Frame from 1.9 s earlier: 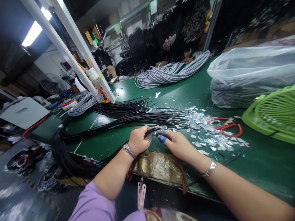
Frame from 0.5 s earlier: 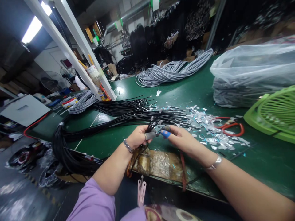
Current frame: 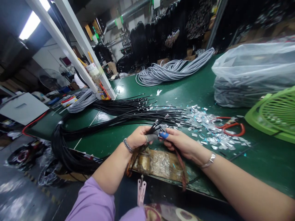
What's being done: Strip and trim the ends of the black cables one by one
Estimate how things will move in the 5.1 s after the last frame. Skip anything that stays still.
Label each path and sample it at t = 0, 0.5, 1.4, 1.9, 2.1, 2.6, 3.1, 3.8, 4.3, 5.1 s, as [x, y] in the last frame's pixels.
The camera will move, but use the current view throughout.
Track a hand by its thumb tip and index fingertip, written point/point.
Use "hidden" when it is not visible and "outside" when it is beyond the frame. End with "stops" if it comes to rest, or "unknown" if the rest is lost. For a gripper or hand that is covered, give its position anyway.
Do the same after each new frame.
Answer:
bunch of black cables: [151, 130] [151, 129] [153, 130] [151, 129] [153, 131] [152, 134] [145, 125] [152, 132] [147, 127] [151, 129]
small black snips with red strap: [166, 132] [167, 132] [168, 132] [168, 133] [169, 134] [170, 135] [193, 118] [169, 135] [196, 120] [172, 131]
left hand: [162, 138]/[158, 137] [162, 137]/[156, 136] [162, 140]/[158, 137] [161, 137]/[156, 134] [154, 138]/[154, 137] [160, 142]/[157, 140] [158, 130]/[149, 132] [162, 142]/[157, 141] [159, 132]/[153, 135] [164, 139]/[158, 138]
right hand: [156, 134]/[161, 137] [158, 134]/[160, 135] [157, 135]/[163, 137] [162, 136]/[161, 139] [165, 137]/[161, 137] [159, 140]/[163, 144] [177, 118]/[181, 119] [160, 141]/[163, 142] [176, 118]/[183, 119] [159, 135]/[160, 134]

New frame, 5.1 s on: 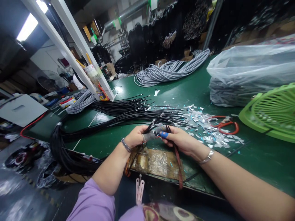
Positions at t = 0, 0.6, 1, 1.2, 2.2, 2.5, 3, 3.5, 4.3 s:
bunch of black cables: [148, 129] [150, 130] [151, 135] [149, 131] [149, 128] [146, 126] stops
left hand: [161, 139]/[156, 138] [159, 138]/[155, 137] [160, 144]/[154, 143] [160, 142]/[154, 141] [160, 136]/[153, 136] [157, 131]/[150, 133] [159, 133]/[153, 135] [160, 136]/[154, 136] [158, 132]/[152, 134]
right hand: [156, 134]/[158, 134] [163, 137]/[161, 140] [161, 145]/[161, 145] [158, 143]/[161, 142] [160, 134]/[162, 137] [171, 133]/[165, 134] [157, 131]/[158, 134] [155, 131]/[157, 134] [161, 131]/[157, 127]

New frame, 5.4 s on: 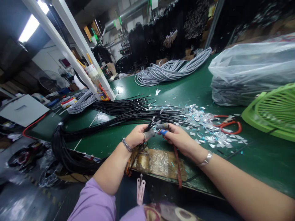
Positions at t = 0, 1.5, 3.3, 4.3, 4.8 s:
bunch of black cables: [149, 127] [147, 126] [85, 217] outside [120, 197]
small black snips with red strap: [170, 128] [169, 134] hidden hidden hidden
left hand: [159, 134]/[153, 134] [158, 131]/[151, 132] outside/[103, 215] outside [132, 216]/[130, 211]
right hand: [157, 131]/[157, 131] [165, 133]/[155, 118] [163, 135]/[160, 136] outside [146, 192]/[152, 205]

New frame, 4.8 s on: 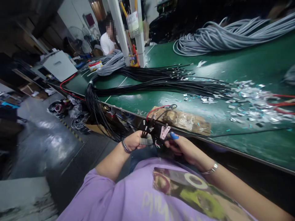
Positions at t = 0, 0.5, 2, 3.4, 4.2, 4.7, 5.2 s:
bunch of black cables: [144, 133] [148, 127] [144, 136] [135, 131] [180, 81] [198, 90] [194, 87]
small black snips with red strap: hidden [172, 139] [175, 145] [248, 129] [216, 94] [227, 89] [228, 90]
left hand: [154, 142]/[149, 144] [157, 136]/[152, 137] [154, 143]/[149, 146] [146, 134]/[145, 137] [184, 82]/[182, 82] [195, 96]/[195, 94] [208, 90]/[191, 91]
right hand: [169, 133]/[168, 145] [166, 124]/[167, 135] [166, 132]/[165, 142] [223, 106]/[220, 108] [200, 93]/[195, 90] [208, 86]/[209, 90] [208, 88]/[207, 90]

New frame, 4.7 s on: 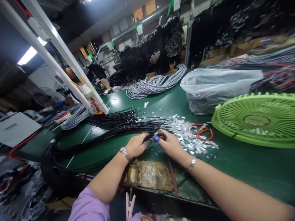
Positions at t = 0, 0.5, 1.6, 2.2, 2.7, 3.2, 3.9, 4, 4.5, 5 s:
bunch of black cables: [148, 137] [144, 137] [147, 138] [141, 135] [142, 135] [142, 134] [141, 134] [138, 131] [142, 134] [143, 136]
left hand: [150, 141]/[150, 138] [153, 140]/[144, 139] [153, 142]/[151, 142] [151, 137]/[146, 140] [152, 138]/[147, 141] [151, 138]/[147, 141] [150, 136]/[145, 138] [147, 134]/[143, 137] [151, 138]/[145, 140] [153, 139]/[147, 140]
right hand: [151, 136]/[155, 138] [152, 138]/[154, 138] [151, 137]/[158, 141] [149, 142]/[153, 137] [153, 136]/[154, 136] [152, 136]/[154, 138] [150, 147]/[150, 149] [152, 146]/[151, 147] [158, 142]/[152, 140] [150, 139]/[152, 138]

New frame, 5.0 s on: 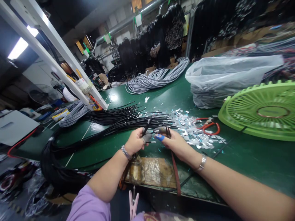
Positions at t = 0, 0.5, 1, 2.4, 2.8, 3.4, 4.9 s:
bunch of black cables: [144, 132] [146, 132] [143, 132] [145, 133] [150, 139] [145, 132] [145, 134]
left hand: [156, 135]/[149, 135] [157, 137]/[150, 137] [153, 137]/[149, 141] [156, 138]/[150, 140] [156, 144]/[154, 145] [156, 135]/[151, 140] [152, 137]/[150, 138]
right hand: [153, 135]/[155, 133] [154, 134]/[156, 134] [163, 132]/[158, 132] [156, 136]/[156, 136] [156, 140]/[164, 145] [157, 130]/[155, 132] [154, 133]/[157, 136]

